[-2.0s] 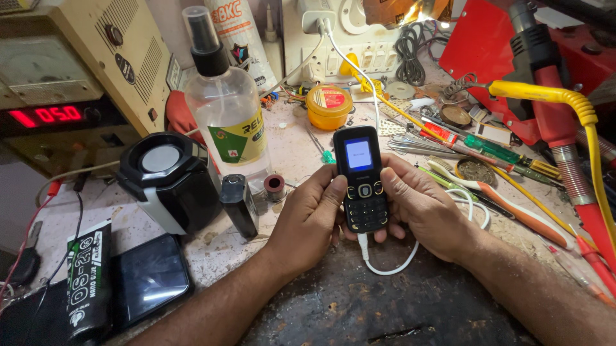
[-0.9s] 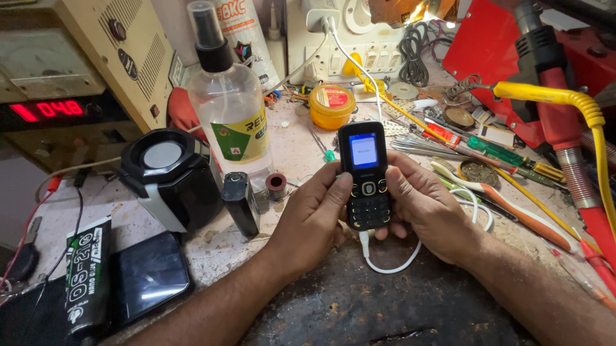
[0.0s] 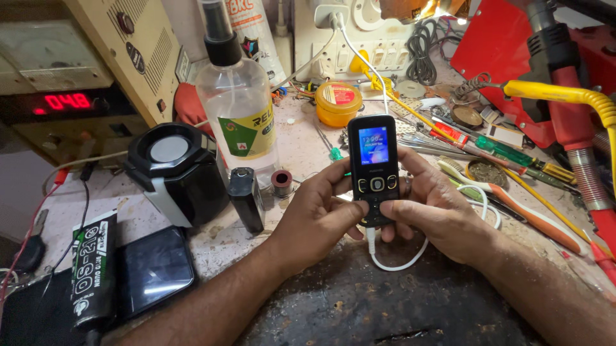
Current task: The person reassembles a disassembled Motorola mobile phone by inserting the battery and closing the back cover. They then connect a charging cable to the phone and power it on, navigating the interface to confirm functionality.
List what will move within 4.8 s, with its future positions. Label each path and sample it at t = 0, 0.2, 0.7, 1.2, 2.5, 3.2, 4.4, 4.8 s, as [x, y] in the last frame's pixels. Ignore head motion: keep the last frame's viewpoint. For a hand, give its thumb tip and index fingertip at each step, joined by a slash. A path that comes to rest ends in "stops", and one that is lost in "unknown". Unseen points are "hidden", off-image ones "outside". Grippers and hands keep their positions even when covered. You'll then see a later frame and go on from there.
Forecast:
left hand: [363, 205]/[369, 159] [362, 205]/[369, 159] [368, 212]/[371, 157] [365, 207]/[368, 153] [364, 208]/[366, 151] stops
right hand: [388, 210]/[374, 155] [385, 209]/[372, 155] [393, 201]/[374, 152] [413, 210]/[375, 149] [404, 211]/[375, 149] [390, 215]/[377, 152] [392, 211]/[376, 154] [390, 208]/[375, 153]

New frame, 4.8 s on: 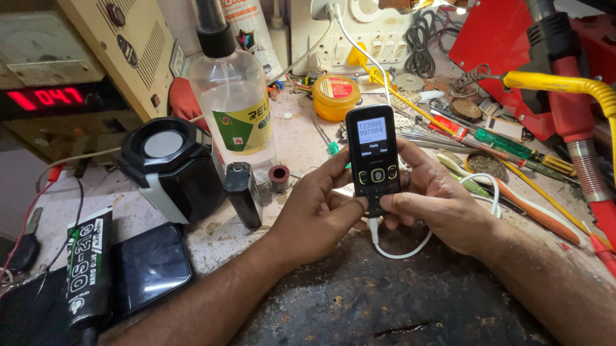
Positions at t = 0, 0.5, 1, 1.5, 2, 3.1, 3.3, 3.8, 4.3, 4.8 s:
left hand: [362, 204]/[364, 140] [366, 203]/[366, 141] [365, 191]/[369, 148] [367, 200]/[370, 144] [363, 213]/[363, 142] [365, 201]/[372, 148] [365, 201]/[372, 148] [364, 207]/[373, 148] [362, 184]/[371, 158] [359, 187]/[348, 127]
right hand: [389, 202]/[374, 147] [397, 196]/[369, 145] [401, 190]/[373, 145] [400, 178]/[376, 147] [390, 218]/[374, 144] [399, 212]/[371, 147] [402, 195]/[369, 150] [402, 181]/[373, 148] [393, 189]/[368, 146] [396, 184]/[368, 148]

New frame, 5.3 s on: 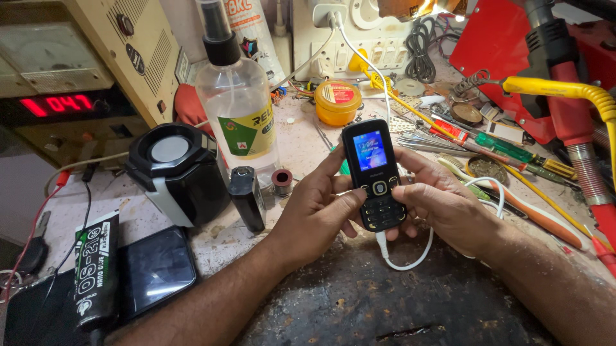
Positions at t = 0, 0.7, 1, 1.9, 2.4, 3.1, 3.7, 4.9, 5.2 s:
right hand: [398, 191]/[370, 155] [395, 194]/[372, 153] [394, 195]/[371, 153] [393, 195]/[372, 155] [389, 196]/[370, 155] [386, 201]/[372, 158] stops

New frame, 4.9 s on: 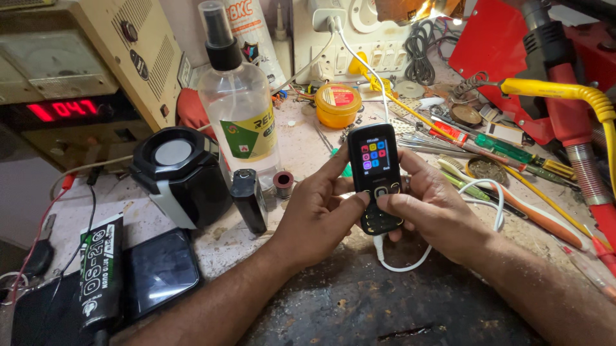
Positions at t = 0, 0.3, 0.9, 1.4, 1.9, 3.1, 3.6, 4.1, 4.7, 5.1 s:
black Motorola keypad phone: [376, 179] [376, 179] [377, 180] [373, 178] [375, 175] [359, 167] [356, 174] [360, 179] [347, 183] [330, 174]
white charging cable: [416, 265] [416, 265] [416, 265] [416, 265] [416, 265] [416, 265] [416, 265] [416, 265] [416, 265] [376, 244]
left hand: [362, 199]/[349, 140] [364, 198]/[349, 140] [364, 200]/[348, 139] [361, 205]/[350, 131] [363, 208]/[349, 132] [368, 191]/[352, 151] [366, 198]/[351, 160] [369, 205]/[356, 160] [367, 198]/[348, 159] [357, 179]/[331, 157]
right hand: [382, 200]/[370, 162] [382, 198]/[370, 162] [392, 198]/[372, 159] [397, 196]/[372, 155] [399, 192]/[372, 155] [387, 190]/[369, 158] [387, 192]/[365, 166] [384, 191]/[366, 174] [420, 171]/[408, 154] [364, 238]/[378, 224]

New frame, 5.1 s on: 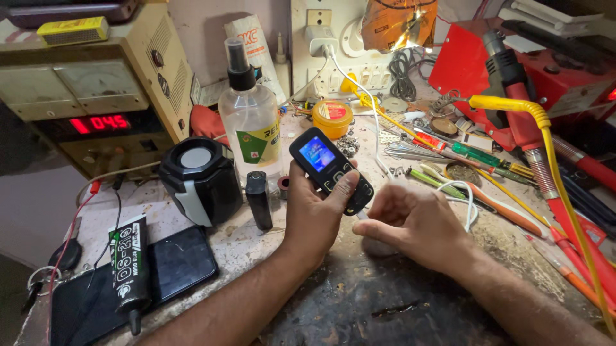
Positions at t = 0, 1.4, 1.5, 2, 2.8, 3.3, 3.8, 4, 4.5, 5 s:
black Motorola keypad phone: [331, 171] [330, 174] [330, 174] [339, 184] [338, 182] [339, 183] [340, 184] [343, 184] [353, 184] [347, 169]
white charging cable: [371, 226] [372, 240] [371, 243] [394, 253] [394, 253] [394, 253] [394, 253] [394, 253] [394, 253] [390, 248]
left hand: [354, 174]/[332, 157] [344, 184]/[332, 159] [345, 185]/[333, 160] [350, 193]/[341, 167] [350, 192]/[339, 166] unknown
right hand: [361, 225]/[373, 214] [354, 237]/[363, 220] [365, 227]/[373, 213] [396, 198]/[394, 187] [460, 195]/[459, 180] [522, 198]/[518, 180] [459, 192]/[453, 177] [409, 196]/[403, 184] [379, 207]/[369, 187] [373, 212]/[374, 175]

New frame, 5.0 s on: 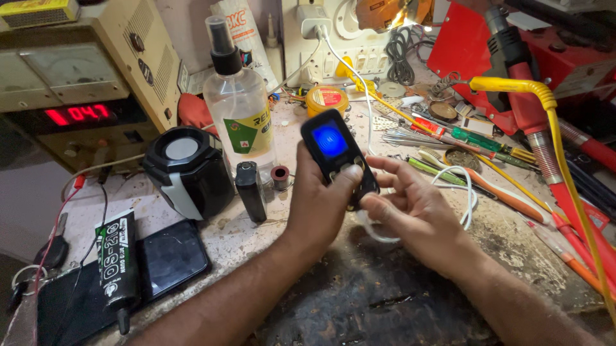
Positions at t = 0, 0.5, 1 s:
white charging cable: [385, 239] [390, 226] [393, 219]
left hand: [355, 173]/[335, 140] [344, 166]/[319, 139] [349, 170]/[323, 137]
right hand: [368, 202]/[368, 164] [360, 214]/[368, 198] [367, 210]/[375, 204]

